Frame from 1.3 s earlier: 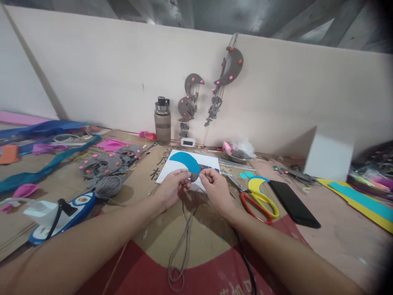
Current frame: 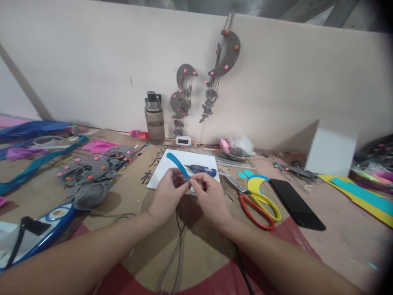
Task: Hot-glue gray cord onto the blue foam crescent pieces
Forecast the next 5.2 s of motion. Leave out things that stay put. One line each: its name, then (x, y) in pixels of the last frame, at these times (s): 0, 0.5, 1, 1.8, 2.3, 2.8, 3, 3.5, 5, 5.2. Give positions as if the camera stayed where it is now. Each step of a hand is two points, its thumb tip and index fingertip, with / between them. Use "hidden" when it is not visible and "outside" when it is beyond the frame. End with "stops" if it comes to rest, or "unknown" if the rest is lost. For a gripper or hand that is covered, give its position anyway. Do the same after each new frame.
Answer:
blue foam crescent: (179, 163) (193, 166) (199, 169) (199, 167) (189, 156) (190, 159) (190, 159) (182, 160) (183, 157) (183, 156)
blue hot glue gun: (204, 170) (204, 170) hidden hidden (205, 172) (207, 170) (217, 162) (204, 162) (197, 171) (197, 170)
left hand: (192, 182)/(184, 173) (193, 181)/(189, 178) (189, 179)/(185, 181) (191, 178)/(191, 181) (181, 169)/(182, 172) (182, 170)/(183, 173) (181, 169)/(182, 173) (181, 169)/(180, 174) stops
right hand: (193, 181)/(191, 182) (194, 180)/(191, 181) (195, 181)/(196, 183) (196, 180)/(196, 183) (208, 169)/(211, 173) (210, 181)/(213, 175) (214, 172)/(215, 170) (203, 180)/(198, 172) (195, 184)/(195, 179) (196, 183)/(196, 179)

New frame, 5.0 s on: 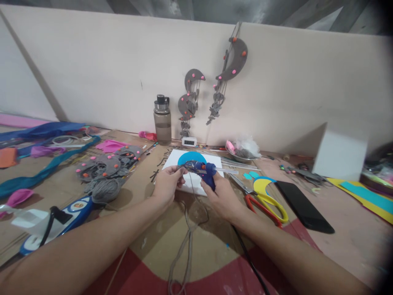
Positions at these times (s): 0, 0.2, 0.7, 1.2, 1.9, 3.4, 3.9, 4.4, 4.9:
blue foam crescent: (191, 157) (190, 156) (188, 154) (191, 154) (204, 163) (207, 167) stops
blue hot glue gun: (204, 170) (204, 169) (206, 167) (213, 167) (221, 172) stops
left hand: (186, 168)/(185, 172) (186, 168)/(185, 172) (184, 166)/(184, 170) (185, 166)/(186, 171) (194, 173)/(194, 176) (194, 175)/(194, 178) stops
right hand: (203, 182)/(202, 178) (203, 182)/(203, 178) (206, 179)/(205, 174) (211, 174)/(214, 176) (196, 182)/(202, 175) (202, 177)/(202, 180) (201, 179)/(204, 182) stops

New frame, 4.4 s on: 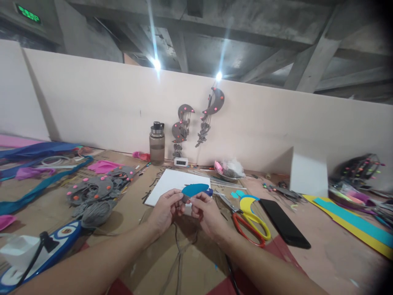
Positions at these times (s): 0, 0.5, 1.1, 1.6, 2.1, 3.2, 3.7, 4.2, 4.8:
blue foam crescent: (194, 189) (195, 189) (197, 192) (197, 193) (198, 192) (201, 192) (179, 193) (176, 190) (182, 184)
left hand: (184, 195)/(185, 198) (183, 194)/(183, 199) (184, 194)/(184, 200) (182, 194)/(183, 199) (183, 194)/(184, 199) (187, 195)/(185, 196) (189, 203)/(188, 204) (190, 200)/(187, 215) (190, 198)/(189, 202)

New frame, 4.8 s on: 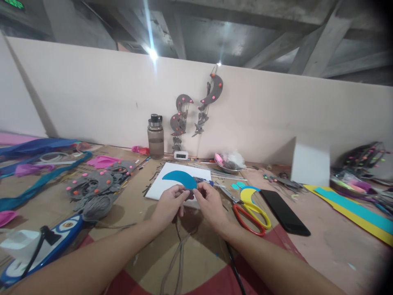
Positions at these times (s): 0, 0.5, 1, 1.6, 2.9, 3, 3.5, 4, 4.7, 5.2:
blue foam crescent: (182, 177) (183, 176) (175, 172) (177, 172) (175, 171) (176, 171) (175, 171) stops
gray cord: (181, 243) (181, 241) (181, 243) (180, 239) (182, 241) (182, 241) (183, 241) (182, 239) (187, 250) (185, 259)
left hand: (190, 190)/(189, 194) (190, 190)/(187, 193) (183, 185)/(180, 186) (183, 185)/(181, 186) (183, 185)/(180, 186) (183, 185)/(181, 186) (183, 184)/(180, 187) (182, 184)/(179, 186) stops
right hand: (195, 190)/(194, 194) (194, 191)/(196, 196) (192, 194)/(193, 188) (184, 207)/(180, 203) (183, 208)/(182, 215) (183, 208)/(182, 215) (183, 209)/(181, 214) (183, 209)/(182, 214) (177, 223)/(179, 223) (170, 235)/(176, 229)

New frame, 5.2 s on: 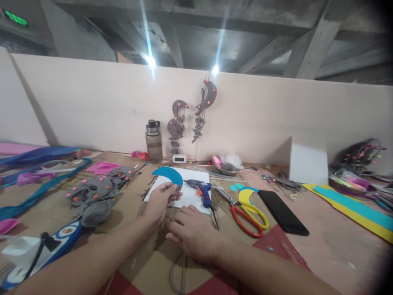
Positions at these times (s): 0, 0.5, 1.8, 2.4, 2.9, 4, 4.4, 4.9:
blue foam crescent: (171, 173) (170, 173) (170, 172) (169, 171) (168, 171) (166, 171) (164, 170) (162, 170)
gray cord: (183, 262) (182, 240) stops
blue hot glue gun: (202, 187) (202, 187) (200, 186) (206, 173) (200, 171) (190, 184) stops
right hand: (168, 238)/(173, 233) (191, 198)/(189, 202) (202, 195)/(209, 192) (208, 184)/(207, 183) (200, 187)/(200, 176) (192, 196)/(191, 190) stops

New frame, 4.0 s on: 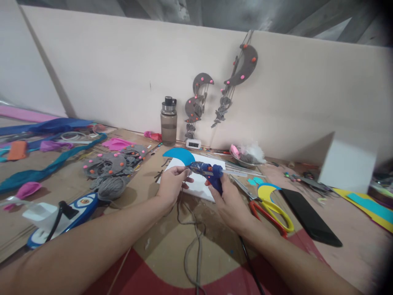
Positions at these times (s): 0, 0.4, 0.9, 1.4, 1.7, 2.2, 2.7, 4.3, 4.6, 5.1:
blue foam crescent: (182, 154) (181, 153) (178, 153) (178, 150) (180, 143) (197, 158) (197, 160) stops
gray cord: (195, 225) (195, 225) (195, 225) (195, 224) (195, 224) (200, 241) (199, 244) (200, 239) stops
blue hot glue gun: (210, 171) (211, 171) (212, 170) (216, 172) (218, 173) (229, 179) stops
left hand: (193, 170)/(189, 171) (192, 169)/(189, 171) (189, 167)/(187, 168) (189, 164)/(186, 165) (192, 159)/(188, 161) (199, 173)/(197, 173) (199, 176)/(197, 177) (203, 179)/(199, 179) (203, 179)/(200, 179) (201, 178)/(203, 179)

